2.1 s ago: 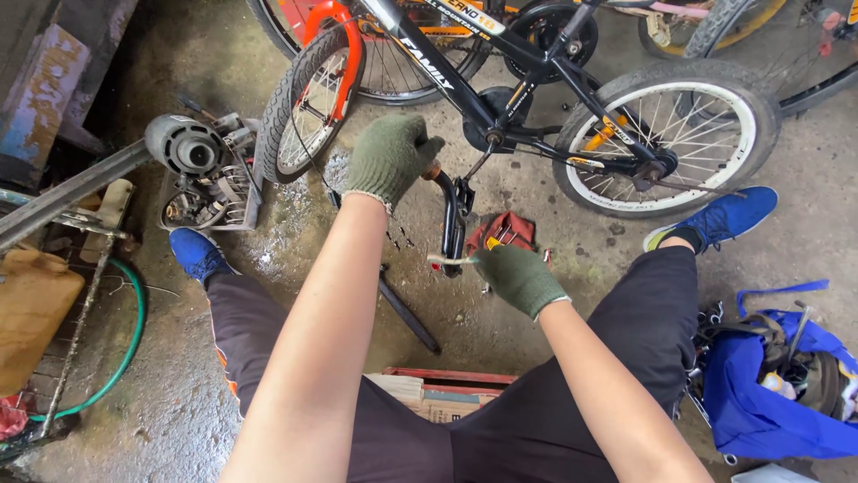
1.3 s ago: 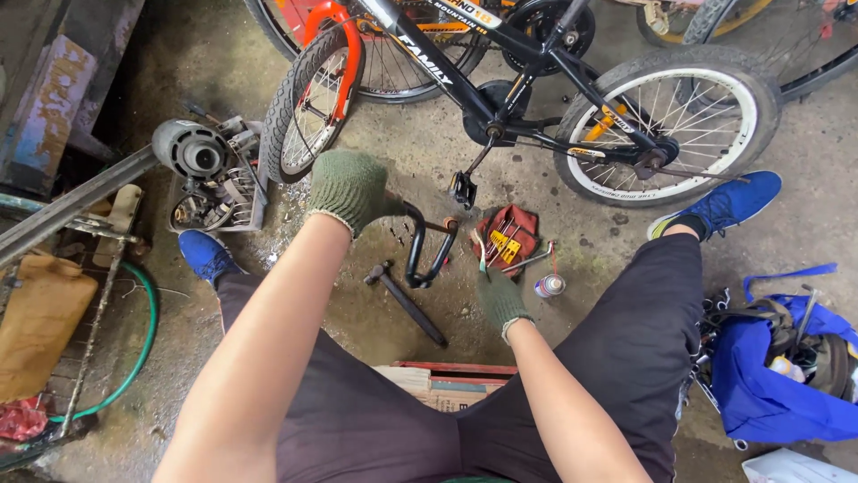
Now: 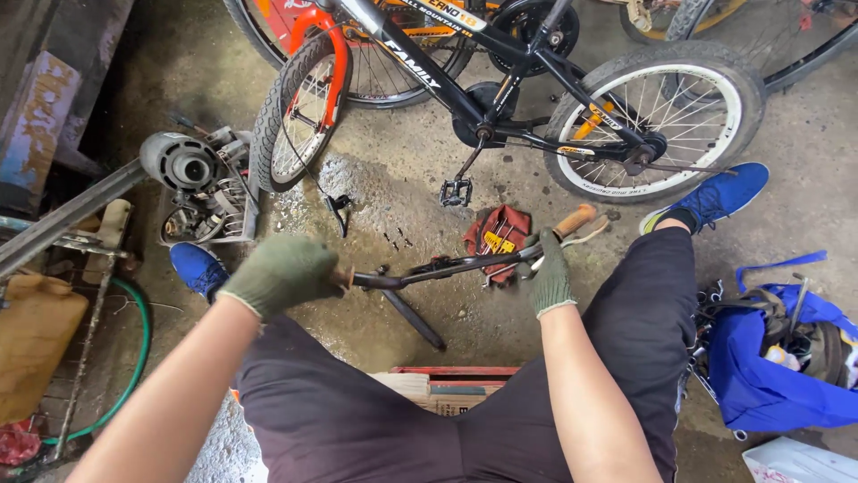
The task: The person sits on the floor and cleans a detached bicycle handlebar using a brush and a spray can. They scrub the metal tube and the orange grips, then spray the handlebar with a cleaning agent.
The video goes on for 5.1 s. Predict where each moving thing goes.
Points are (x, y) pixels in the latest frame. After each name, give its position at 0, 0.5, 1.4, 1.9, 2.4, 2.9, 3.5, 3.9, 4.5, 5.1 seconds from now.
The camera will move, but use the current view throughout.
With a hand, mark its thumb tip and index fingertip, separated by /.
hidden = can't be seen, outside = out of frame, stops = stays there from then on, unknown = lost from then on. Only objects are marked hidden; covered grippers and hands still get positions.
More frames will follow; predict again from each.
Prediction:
black bicycle handlebar with orange grips: (436, 271) (473, 222) (414, 226) (417, 250) (429, 251) (428, 251) (418, 245) (420, 247) (413, 246) (422, 235)
small pale cleaning brush: (570, 241) (524, 226) (446, 264) (497, 258) (440, 263) (425, 258) (418, 257) (422, 266) (427, 276) (447, 249)
left hand: (337, 295)/(319, 273) (412, 264)/(410, 236) (433, 272)/(426, 238) (430, 242)/(424, 226) (453, 241)/(437, 244) (435, 269)/(432, 261) (429, 286)/(417, 284) (430, 286)/(420, 283) (425, 280)/(421, 272) (447, 274)/(445, 261)
right hand: (550, 231)/(542, 234) (491, 226)/(500, 219) (431, 268)/(427, 233) (479, 264)/(488, 260) (430, 276)/(429, 273) (422, 287)/(424, 294) (412, 281)/(411, 292) (411, 290)/(414, 298) (412, 293)/(411, 308) (438, 272)/(443, 271)

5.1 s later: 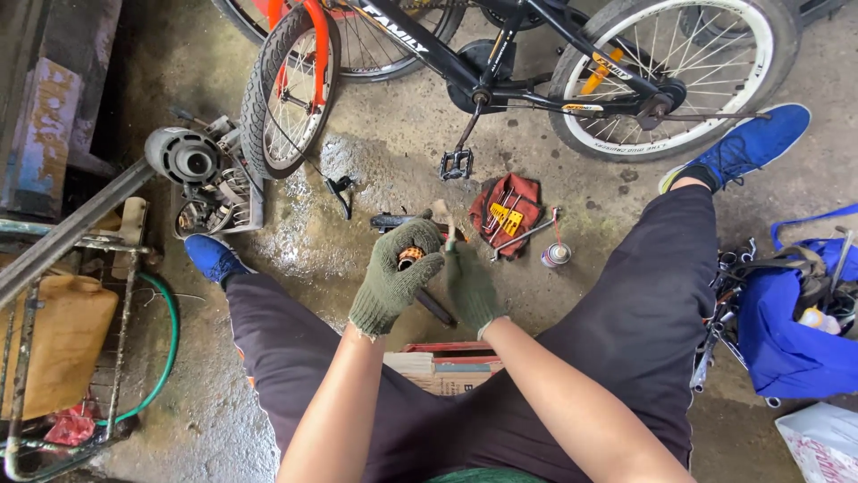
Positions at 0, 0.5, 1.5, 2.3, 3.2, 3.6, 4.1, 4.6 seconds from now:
black bicycle handlebar with orange grips: (409, 225) (412, 229) (418, 230) (401, 213) (418, 209) (426, 209) stops
small pale cleaning brush: (450, 229) (433, 239) hidden (422, 237) (439, 236) (435, 249) (451, 247) (449, 248)
left hand: (439, 266)/(437, 251) (425, 253)/(426, 241) (450, 269)/(445, 261) (393, 255)/(392, 227) (392, 260)/(383, 255) (399, 261)/(388, 251) (405, 268)/(395, 258) (412, 263)/(400, 253)
right hand: (441, 256)/(448, 253) (431, 267)/(427, 273) (432, 264)/(433, 259) (426, 266)/(422, 249) (443, 265)/(446, 259) (426, 280)/(428, 276) (449, 293)/(446, 266) (438, 280)/(440, 274)

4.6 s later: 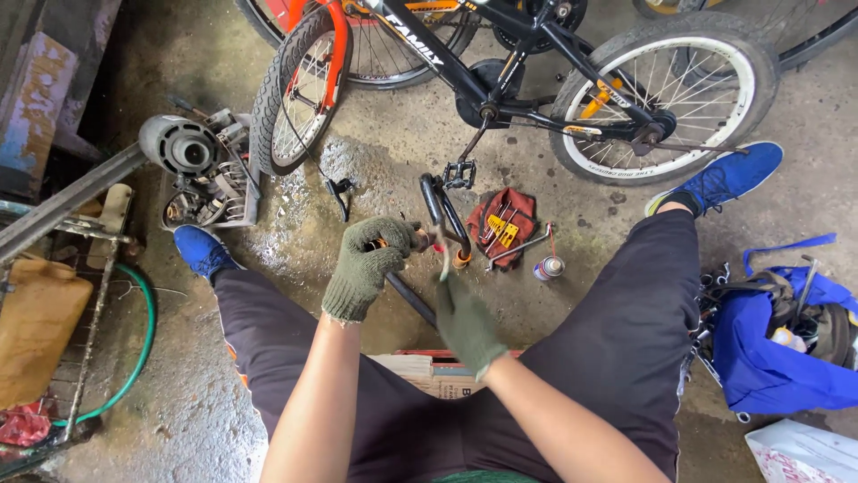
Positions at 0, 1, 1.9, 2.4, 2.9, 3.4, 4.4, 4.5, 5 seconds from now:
small pale cleaning brush: (445, 256) (438, 267) (449, 261) (456, 249) (454, 255) (453, 258) (450, 261) (462, 244) (448, 276)
left hand: (419, 264)/(407, 254) (417, 260)/(407, 251) (413, 244)/(422, 238) (429, 253)/(422, 243) (435, 252)/(431, 236) (438, 252)/(429, 241) (426, 258)/(421, 254) (431, 258)/(430, 249) (441, 262)/(430, 243)
right hand: (433, 286)/(434, 281) (427, 298)/(433, 284) (444, 292)/(434, 293) (448, 278)/(447, 278) (440, 279)/(431, 292) (438, 282)/(431, 288) (429, 287)/(427, 289) (443, 287)/(452, 288) (449, 294)/(430, 310)

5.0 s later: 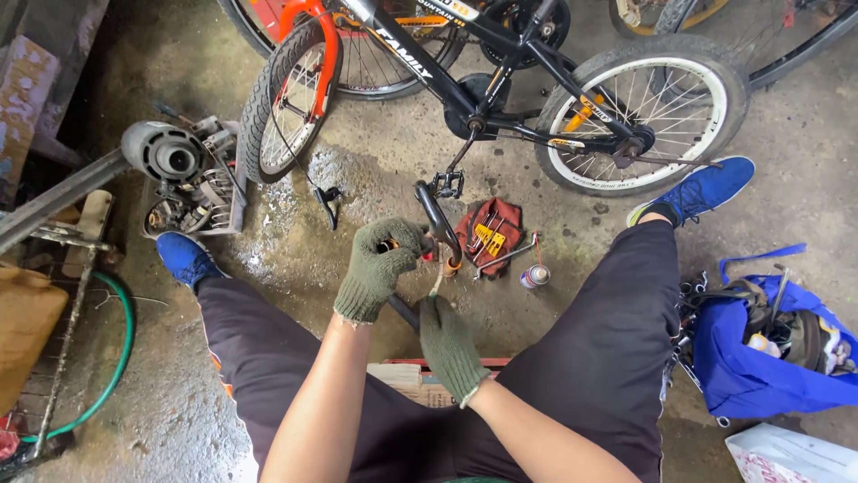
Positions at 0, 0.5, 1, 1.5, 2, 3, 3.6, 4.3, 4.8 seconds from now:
small pale cleaning brush: (438, 278) (455, 252) (445, 253) (459, 249) (437, 260) (445, 252) (471, 238) (448, 256) (452, 252)
left hand: (432, 264)/(421, 244) (429, 254)/(428, 249) (434, 256)/(424, 247) (416, 268)/(414, 260) (403, 257)/(395, 251) (402, 285)/(401, 278) (412, 292)/(402, 281) (407, 293)/(394, 285) (412, 299)/(405, 291)
right hand: (439, 296)/(419, 312) (433, 281)/(425, 293) (428, 280)/(426, 290) (455, 274)/(458, 272) (434, 292)/(429, 286) (442, 281)/(439, 284) (469, 262)/(479, 268) (466, 278)/(462, 265) (473, 274)/(470, 271)

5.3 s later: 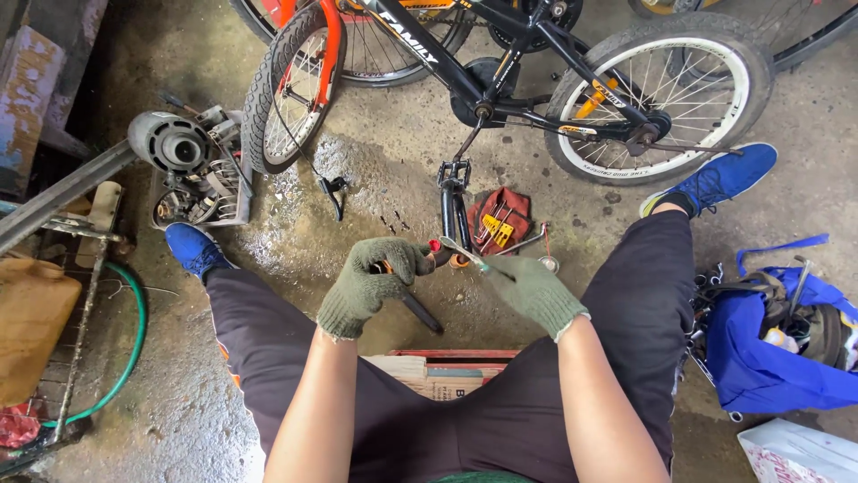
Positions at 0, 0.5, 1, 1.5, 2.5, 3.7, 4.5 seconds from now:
black bicycle handlebar with orange grips: (452, 221) (451, 225) (456, 229) (458, 229) (482, 253) (464, 236) (451, 219)
small pale cleaning brush: (465, 254) (476, 251) (477, 263) (491, 242) (532, 197) (487, 245) (483, 250)
left hand: (418, 295)/(407, 285) (423, 286)/(415, 275) (414, 302)/(406, 296) (416, 301)/(407, 294) (458, 310)/(471, 310) (436, 295)/(432, 285) (413, 231)/(418, 240)
right hand: (494, 276)/(487, 267) (497, 278)/(491, 266) (499, 285)/(494, 278) (505, 265)/(507, 257) (556, 214)/(562, 219) (492, 271)/(499, 261) (483, 276)/(488, 281)

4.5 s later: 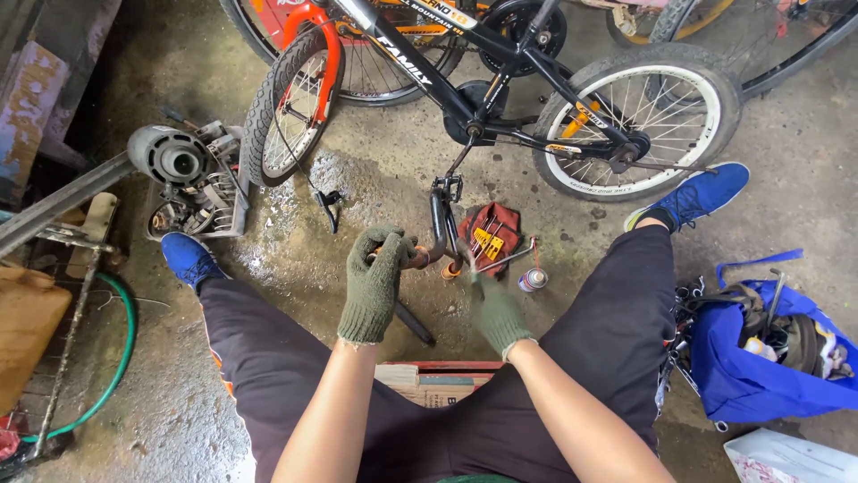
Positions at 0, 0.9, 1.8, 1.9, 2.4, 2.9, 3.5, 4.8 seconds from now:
left hand: (404, 237)/(409, 246) (415, 228)/(417, 231) (407, 222)/(408, 221) (408, 223)/(410, 224) (423, 224)/(420, 221) (417, 223)/(416, 219) (416, 216)/(415, 216) (421, 225)/(424, 225)
right hand: (470, 285)/(475, 290) (470, 290)/(469, 267) (458, 291)/(464, 271) (468, 291)/(474, 268) (455, 292)/(457, 275) (468, 292)/(471, 291) (455, 292)/(461, 274) (461, 286)/(451, 286)

